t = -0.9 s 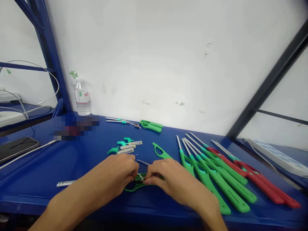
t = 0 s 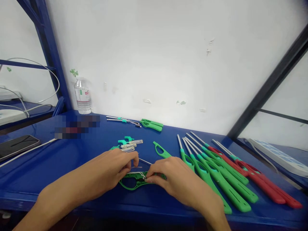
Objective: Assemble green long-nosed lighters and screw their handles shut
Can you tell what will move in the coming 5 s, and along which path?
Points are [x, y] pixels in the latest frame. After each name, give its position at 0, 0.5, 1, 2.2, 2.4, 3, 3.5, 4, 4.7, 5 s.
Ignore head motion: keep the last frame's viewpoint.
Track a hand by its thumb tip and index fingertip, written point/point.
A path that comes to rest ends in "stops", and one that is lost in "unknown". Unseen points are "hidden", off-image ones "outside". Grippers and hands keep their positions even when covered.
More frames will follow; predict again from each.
teal lighter trigger: [115, 148] [115, 148] [115, 148] [115, 148] [115, 148] [115, 148] [117, 149] [116, 148] [128, 184] [134, 183]
left hand: [125, 167]/[132, 171] [125, 167]/[138, 168] [126, 172]/[140, 168] [128, 175]/[130, 178] [126, 174]/[129, 180] [126, 166]/[131, 173] [116, 150]/[120, 152] [113, 149]/[117, 148] [119, 175]/[124, 182] [124, 176]/[130, 186]

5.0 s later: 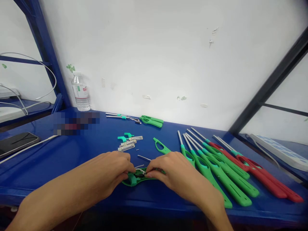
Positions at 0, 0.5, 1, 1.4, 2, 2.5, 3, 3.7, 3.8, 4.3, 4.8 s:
teal lighter trigger: [132, 179] [130, 176] [131, 176] [133, 175] [135, 174] [136, 173] [135, 173] [136, 172] [136, 172] [135, 173] [134, 174]
left hand: [122, 173]/[129, 182] [119, 171]/[126, 179] [118, 170]/[122, 179] [121, 171]/[129, 176] [122, 169]/[124, 179] [121, 165]/[129, 174] [121, 165]/[130, 173] [130, 173]/[132, 178] [130, 173]/[132, 178] [130, 174]/[128, 180] [124, 167]/[128, 180]
right hand: [146, 174]/[144, 178] [146, 174]/[145, 179] [146, 173]/[145, 178] [146, 171]/[144, 179] [144, 172]/[144, 180] [145, 172]/[144, 177] [145, 171]/[143, 177] [146, 172]/[145, 181] [146, 173]/[145, 181] [147, 177]/[148, 187] [144, 176]/[147, 187]

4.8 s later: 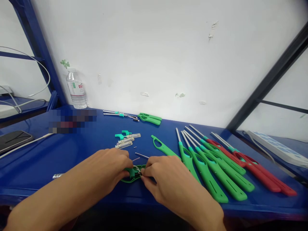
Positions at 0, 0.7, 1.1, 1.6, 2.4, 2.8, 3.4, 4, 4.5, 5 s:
left hand: [122, 165]/[126, 177] [109, 165]/[113, 174] [112, 164]/[121, 166] unknown
right hand: [143, 174]/[146, 185] [144, 178]/[145, 182] [143, 179]/[144, 182] [142, 180]/[145, 182] [138, 182]/[141, 181] stops

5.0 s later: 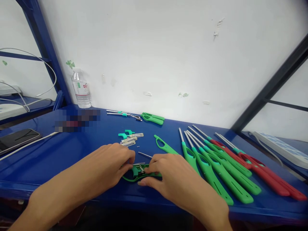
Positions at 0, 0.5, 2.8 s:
clear lighter fuel tank: [128, 143] [128, 143] [162, 140]
left hand: [124, 162]/[125, 172] [128, 161]/[127, 170] [125, 142]/[127, 143]
right hand: [139, 181]/[144, 181] [139, 182]/[144, 181] [154, 140]/[151, 142]

